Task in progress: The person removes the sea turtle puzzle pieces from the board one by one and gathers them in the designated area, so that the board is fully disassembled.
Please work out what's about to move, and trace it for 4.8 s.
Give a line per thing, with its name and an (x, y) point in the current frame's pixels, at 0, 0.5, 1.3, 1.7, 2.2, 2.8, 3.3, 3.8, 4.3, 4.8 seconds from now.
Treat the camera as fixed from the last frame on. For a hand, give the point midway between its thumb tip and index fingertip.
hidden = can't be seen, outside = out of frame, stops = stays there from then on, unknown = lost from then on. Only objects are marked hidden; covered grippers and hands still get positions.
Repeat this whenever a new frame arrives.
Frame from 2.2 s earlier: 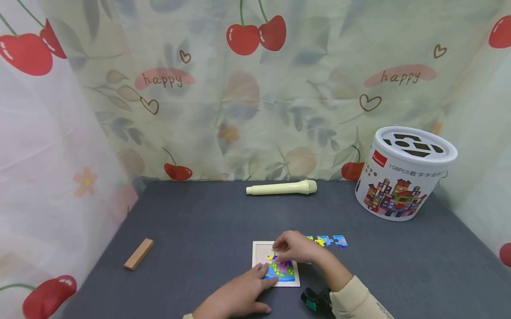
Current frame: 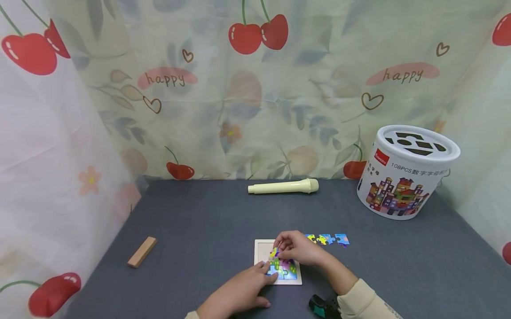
green and yellow center puzzle piece: (275, 258) (276, 257) (275, 256) (276, 254) (285, 250) (315, 250) (330, 254) stops
right hand: (275, 248) (275, 248) (275, 247) (276, 244) (284, 237) (312, 235) (327, 240) (328, 245) stops

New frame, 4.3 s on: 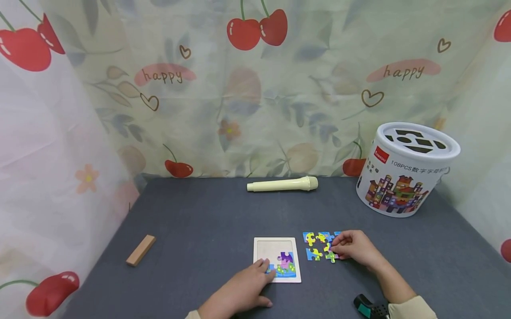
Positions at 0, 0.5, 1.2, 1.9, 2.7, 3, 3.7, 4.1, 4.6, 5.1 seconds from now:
left hand: (274, 284) (274, 284) (274, 284) (281, 284) (283, 285) (284, 285) (284, 286) stops
right hand: (327, 244) (327, 245) (327, 247) (301, 243) (282, 252) stops

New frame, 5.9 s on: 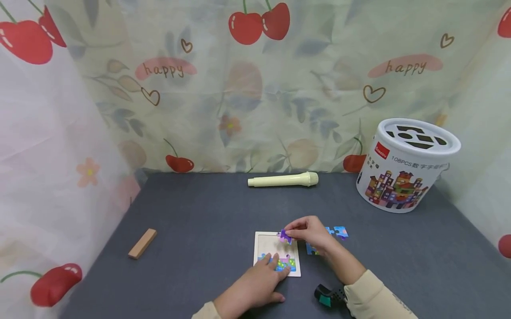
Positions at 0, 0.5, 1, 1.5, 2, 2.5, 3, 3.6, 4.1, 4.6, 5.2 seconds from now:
purple edge puzzle piece: (286, 237) (323, 235) (344, 241) (346, 247) stops
right hand: (285, 228) (321, 225) (342, 232) (345, 238) (344, 239) (345, 240) (344, 239) (304, 231) (265, 252) (265, 257) (265, 252)

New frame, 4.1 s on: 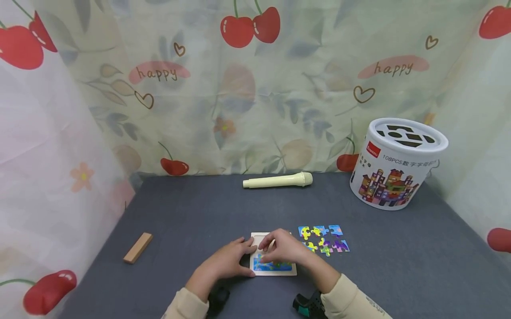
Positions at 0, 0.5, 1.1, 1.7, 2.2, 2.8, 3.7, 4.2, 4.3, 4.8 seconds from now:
blue corner puzzle piece: (259, 264) (259, 263) (259, 262) (272, 261) (291, 260) (309, 262) stops
right hand: (260, 253) (261, 257) (261, 253) (272, 249) (290, 249) (307, 250) (310, 254) stops

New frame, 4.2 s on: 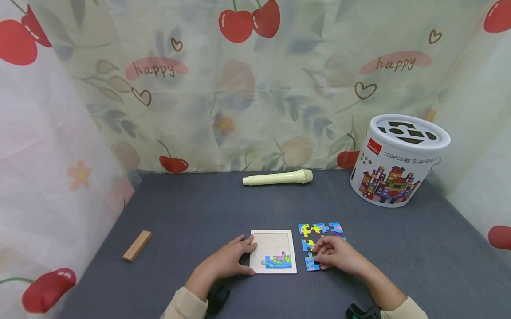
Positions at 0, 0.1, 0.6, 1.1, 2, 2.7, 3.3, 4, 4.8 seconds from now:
right hand: (310, 252) (310, 251) (311, 251) (292, 248) (273, 252) (272, 253) (273, 256) (275, 254) (282, 251)

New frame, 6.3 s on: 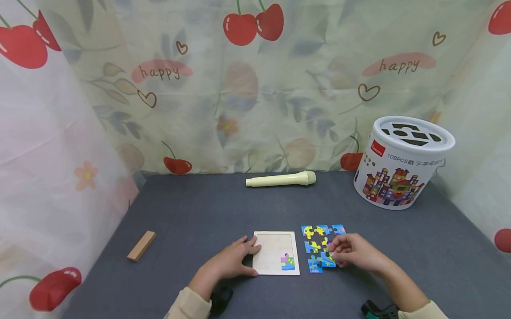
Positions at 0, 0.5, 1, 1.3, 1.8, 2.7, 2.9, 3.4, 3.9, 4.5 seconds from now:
right hand: (326, 250) (332, 253) (332, 255) (332, 256) (332, 256) (333, 255) (331, 253) (310, 247) (288, 247) (284, 251)

